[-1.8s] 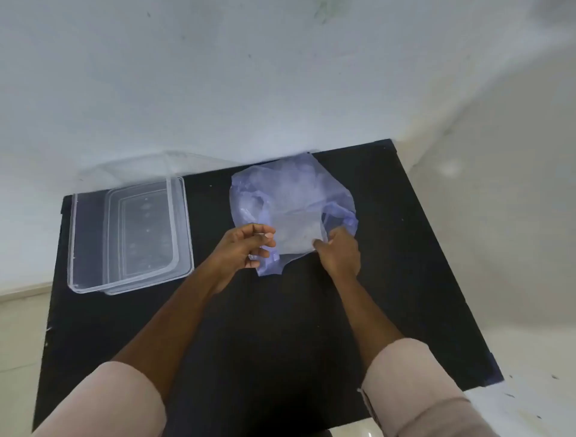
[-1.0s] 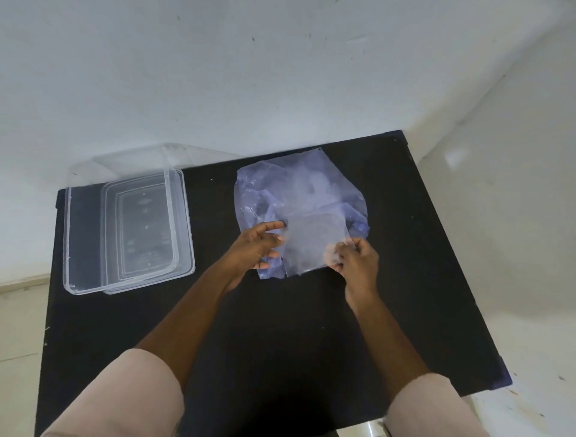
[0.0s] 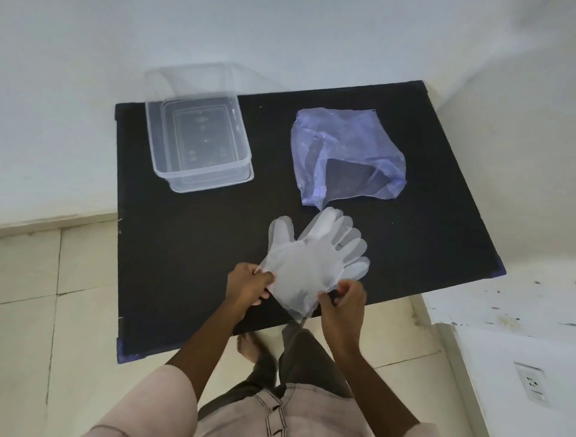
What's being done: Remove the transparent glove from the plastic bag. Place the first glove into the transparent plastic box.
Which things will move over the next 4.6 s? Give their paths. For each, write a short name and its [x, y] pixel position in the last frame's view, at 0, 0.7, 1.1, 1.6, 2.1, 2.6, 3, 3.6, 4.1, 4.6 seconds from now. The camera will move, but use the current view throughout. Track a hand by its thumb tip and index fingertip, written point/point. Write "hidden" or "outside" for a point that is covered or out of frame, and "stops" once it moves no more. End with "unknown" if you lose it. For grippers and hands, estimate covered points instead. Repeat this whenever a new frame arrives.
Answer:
transparent plastic glove: [314, 260] [273, 258] [273, 258] [273, 256] [284, 248] [293, 245] [331, 228] [362, 224] [302, 196] [288, 172]
transparent plastic glove: [312, 260] [274, 261] stops
left hand: [271, 273]/[268, 277] [218, 279]/[216, 281] [219, 273]/[222, 278] [224, 259]/[230, 260] [263, 316]/[247, 280] [264, 321]/[247, 284] [267, 312]/[252, 274] [327, 169]/[331, 155] [299, 134]/[301, 128] [259, 126]/[257, 129]
right hand: [320, 288]/[335, 283] [262, 296]/[266, 275] [258, 295]/[264, 271] [248, 269]/[252, 278] [265, 263]/[271, 265] [293, 229]/[301, 230] [323, 196]/[330, 197] [345, 178]/[352, 181] [347, 193]/[344, 177] [333, 170]/[329, 171]

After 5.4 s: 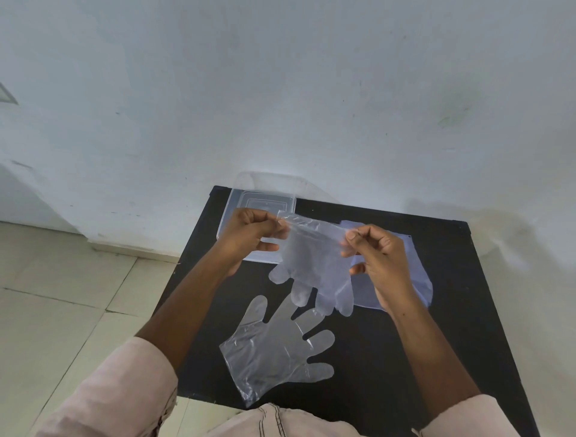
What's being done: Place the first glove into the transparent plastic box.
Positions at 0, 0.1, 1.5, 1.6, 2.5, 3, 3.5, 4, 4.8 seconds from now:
transparent plastic glove: [315, 261] [316, 261] [272, 219] [265, 206] [262, 195] [264, 206] [262, 218] stops
left hand: [283, 221]/[287, 225] [283, 221]/[287, 226] [246, 167]/[252, 180] [240, 157]/[246, 170] [237, 207]/[237, 216] [238, 213]/[237, 218] [241, 228]/[238, 232] [239, 229]/[243, 228] [267, 234]/[274, 234]
right hand: [352, 234]/[349, 236] [352, 233]/[348, 236] [297, 175]/[293, 179] [290, 166]/[286, 167] [276, 218]/[276, 221] [275, 226]/[278, 227] [276, 231]/[277, 232] [277, 232]/[277, 235] [290, 238]/[288, 237]

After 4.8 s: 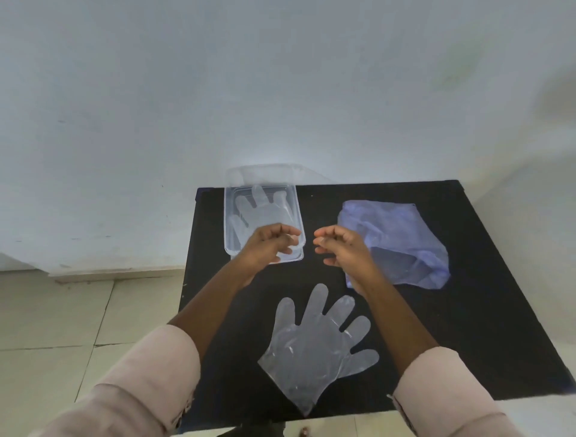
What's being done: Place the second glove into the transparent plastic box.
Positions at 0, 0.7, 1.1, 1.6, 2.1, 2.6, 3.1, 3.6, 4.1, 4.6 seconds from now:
transparent plastic glove: [314, 350] [314, 350] [318, 344] [318, 341] [322, 334] [335, 330] [330, 314] [322, 289] [304, 239] [270, 180]
left hand: [294, 237]/[300, 235] [289, 347]/[292, 343] [280, 355]/[284, 352] [273, 364]/[277, 350] [275, 369]/[283, 334] [302, 329]/[302, 324] [293, 315]/[293, 313] [284, 272]/[283, 280] [280, 193]/[284, 200] [233, 133]/[239, 135]
right hand: [320, 236]/[315, 235] [302, 414]/[308, 390] [307, 406]/[309, 396] [312, 389]/[315, 389] [338, 369]/[337, 372] [341, 378]/[357, 355] [354, 343]/[355, 340] [352, 291]/[347, 298] [338, 198]/[337, 203] [288, 128]/[285, 130]

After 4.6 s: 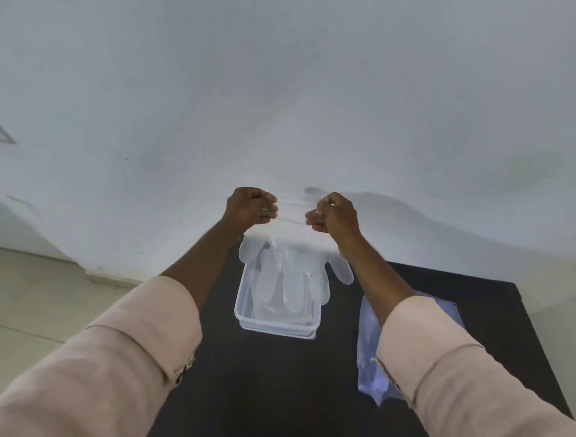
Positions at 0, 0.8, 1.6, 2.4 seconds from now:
transparent plastic glove: [296, 248] [285, 249] [283, 273] [281, 284]
left hand: [267, 202]/[273, 204] [265, 272]/[265, 277] [263, 294]/[260, 300] [257, 303]/[256, 301]
right hand: [323, 207]/[319, 209] [309, 279]/[309, 279] [307, 298]/[306, 297] [303, 318]/[305, 298]

